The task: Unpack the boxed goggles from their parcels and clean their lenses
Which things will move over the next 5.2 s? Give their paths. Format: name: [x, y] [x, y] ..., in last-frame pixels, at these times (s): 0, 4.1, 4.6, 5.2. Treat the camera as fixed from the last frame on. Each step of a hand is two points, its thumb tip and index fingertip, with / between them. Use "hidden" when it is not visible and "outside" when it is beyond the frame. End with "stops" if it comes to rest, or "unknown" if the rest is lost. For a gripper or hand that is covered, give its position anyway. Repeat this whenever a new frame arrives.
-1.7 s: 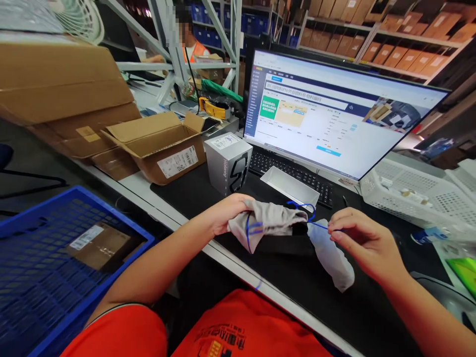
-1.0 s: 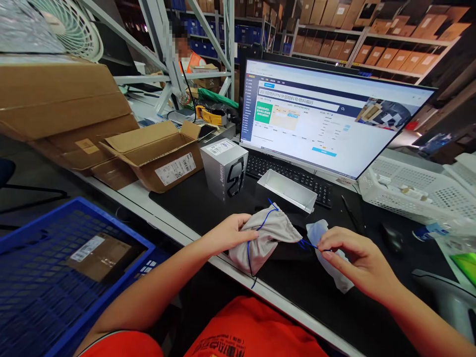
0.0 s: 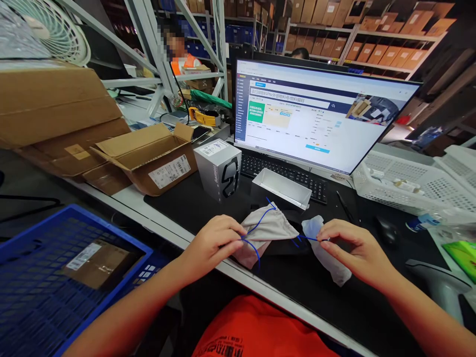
grey pouch with blue drawstring: [264, 231] outside [313, 218] [281, 188]
left hand: [241, 243]/[244, 246] [357, 224]/[355, 219] [297, 202]/[292, 215] [257, 192]/[261, 186]
right hand: [322, 242]/[320, 244] outside [327, 186]/[333, 189] [307, 193]/[293, 190]

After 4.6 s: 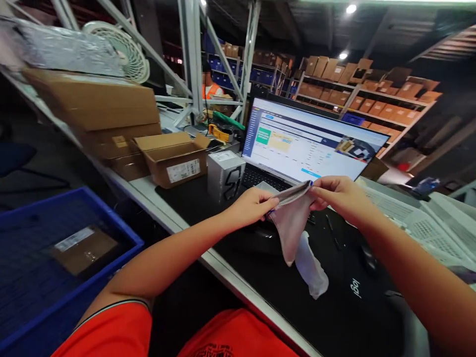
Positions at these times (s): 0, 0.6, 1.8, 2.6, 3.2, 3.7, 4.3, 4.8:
grey pouch with blue drawstring: [292, 218] [270, 191] [273, 220] [283, 224] [283, 218] [278, 223] [279, 225] [267, 220]
lens in translucent white sleeve: [312, 268] [312, 268] [307, 264] [340, 289] [300, 251] hidden hidden hidden
left hand: [281, 203]/[276, 215] [251, 191]/[256, 189] [257, 214]/[266, 214] [265, 221]/[281, 212] [282, 253]/[305, 238] [282, 255]/[305, 251] [253, 239]/[263, 235] [276, 266]/[278, 263]
right hand: [303, 192]/[310, 198] [290, 198]/[279, 195] [305, 248]/[306, 235] [337, 302]/[343, 280] [297, 251]/[303, 231] [291, 236]/[292, 218] [340, 229]/[340, 232] [267, 213]/[263, 201]

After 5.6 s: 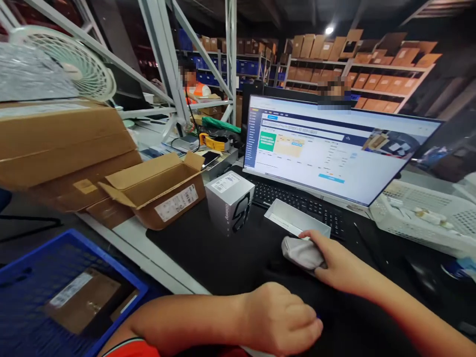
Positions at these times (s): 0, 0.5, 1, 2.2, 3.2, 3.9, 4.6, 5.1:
grey pouch with blue drawstring: [301, 253] [344, 258] [313, 299] [296, 290] [320, 294] [320, 294] hidden hidden
black zippered goggle case: [286, 276] [286, 276] [281, 301] [296, 274] [305, 280] [298, 290] [304, 273] [296, 239]
left hand: [315, 335]/[316, 327] [309, 317]/[306, 285] [278, 266]/[289, 252] [286, 240]/[291, 233] [277, 292]/[281, 283] [292, 333]/[300, 289] [320, 294]/[299, 246] [301, 229]/[294, 228]
right hand: [323, 269]/[300, 242] [338, 268]/[332, 237] [305, 302]/[298, 281] [301, 305]/[285, 277] [338, 320]/[337, 304] [314, 323]/[299, 257] [337, 287]/[323, 249] [307, 288]/[314, 305]

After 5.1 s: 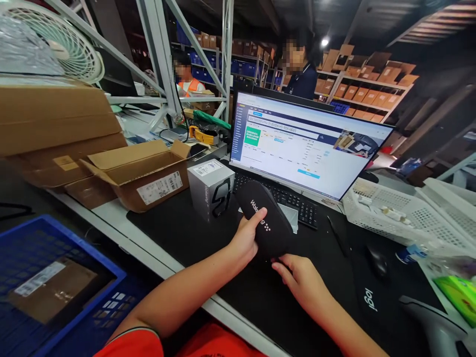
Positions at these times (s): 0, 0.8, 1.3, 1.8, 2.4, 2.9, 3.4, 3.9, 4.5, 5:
black zippered goggle case: [266, 220] [286, 310] [314, 270] [312, 238] [267, 236] [271, 237] [276, 235] [309, 240] [295, 248] hidden
silver inner box tray: [289, 216] [289, 216] [289, 216] [252, 228] [264, 238] [272, 240] [275, 243] [308, 248] [293, 254] hidden
silver box sleeve with goggles print: [211, 189] [211, 189] [211, 189] [211, 189] [211, 189] [214, 186] [220, 186] [238, 213] [228, 230] [255, 249]
left hand: [268, 209]/[265, 211] [268, 344]/[299, 302] [276, 244]/[275, 220] [248, 247]/[251, 248] [247, 251]/[240, 231] [230, 206]/[222, 183] [195, 176]/[190, 172] [208, 201]/[218, 205] [205, 221]/[207, 234] [229, 273]/[239, 247]
right hand: [271, 262]/[278, 277] [319, 247]/[321, 275] [342, 256]/[348, 222] [338, 221]/[342, 209] [280, 242]/[294, 251] [297, 243]/[304, 231] [291, 263]/[306, 230] [321, 272]/[339, 232] [308, 282]/[316, 239] [269, 285]/[297, 239]

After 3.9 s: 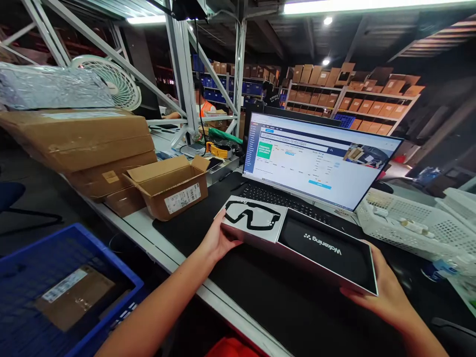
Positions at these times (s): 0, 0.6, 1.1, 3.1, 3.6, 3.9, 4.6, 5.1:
black zippered goggle case: [326, 248] [311, 257] hidden hidden hidden hidden hidden hidden
silver inner box tray: [326, 256] [311, 263] hidden hidden hidden hidden hidden hidden
silver box sleeve with goggles print: [253, 222] [244, 239] [273, 258] [281, 257] stops
black computer mouse: [403, 275] [403, 275] [403, 275] hidden hidden hidden [355, 231] [355, 231]
left hand: [227, 210]/[235, 214] [224, 228]/[225, 242] [249, 280]/[256, 255] [264, 204]/[260, 198] [264, 204]/[260, 199] [262, 203]/[259, 198] stops
right hand: [340, 282]/[355, 242] [327, 293]/[332, 249] [287, 295]/[312, 249] unknown

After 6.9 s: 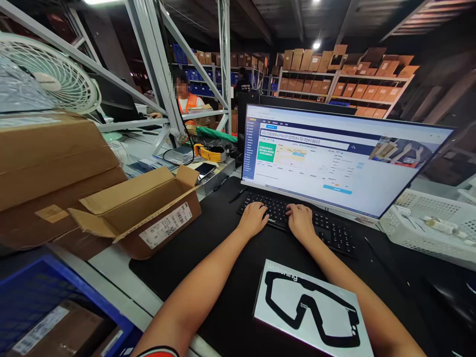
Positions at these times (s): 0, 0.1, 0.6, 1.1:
left hand: [267, 215]/[268, 210] [266, 214]/[267, 210] [262, 211]/[258, 201] [269, 211]/[260, 204]
right hand: [293, 213]/[285, 206] [290, 212]/[283, 206] [280, 215]/[279, 210] [279, 216]/[279, 211]

